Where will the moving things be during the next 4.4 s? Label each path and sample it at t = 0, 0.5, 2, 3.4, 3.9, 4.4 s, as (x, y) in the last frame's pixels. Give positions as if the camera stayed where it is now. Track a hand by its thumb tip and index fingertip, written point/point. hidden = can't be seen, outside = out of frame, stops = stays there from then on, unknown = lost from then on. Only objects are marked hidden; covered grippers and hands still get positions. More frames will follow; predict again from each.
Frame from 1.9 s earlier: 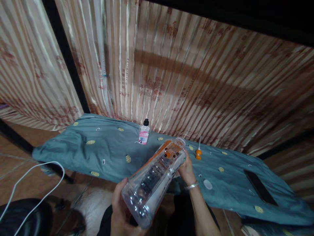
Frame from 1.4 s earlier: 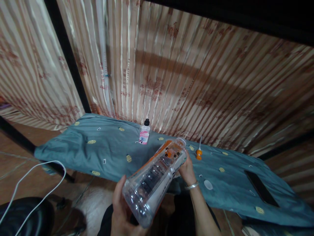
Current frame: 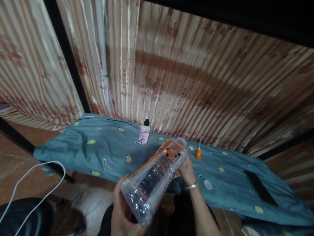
left hand: (156, 204)/(127, 178) (156, 200)/(127, 177) (158, 201)/(129, 177) (154, 199)/(127, 176) stops

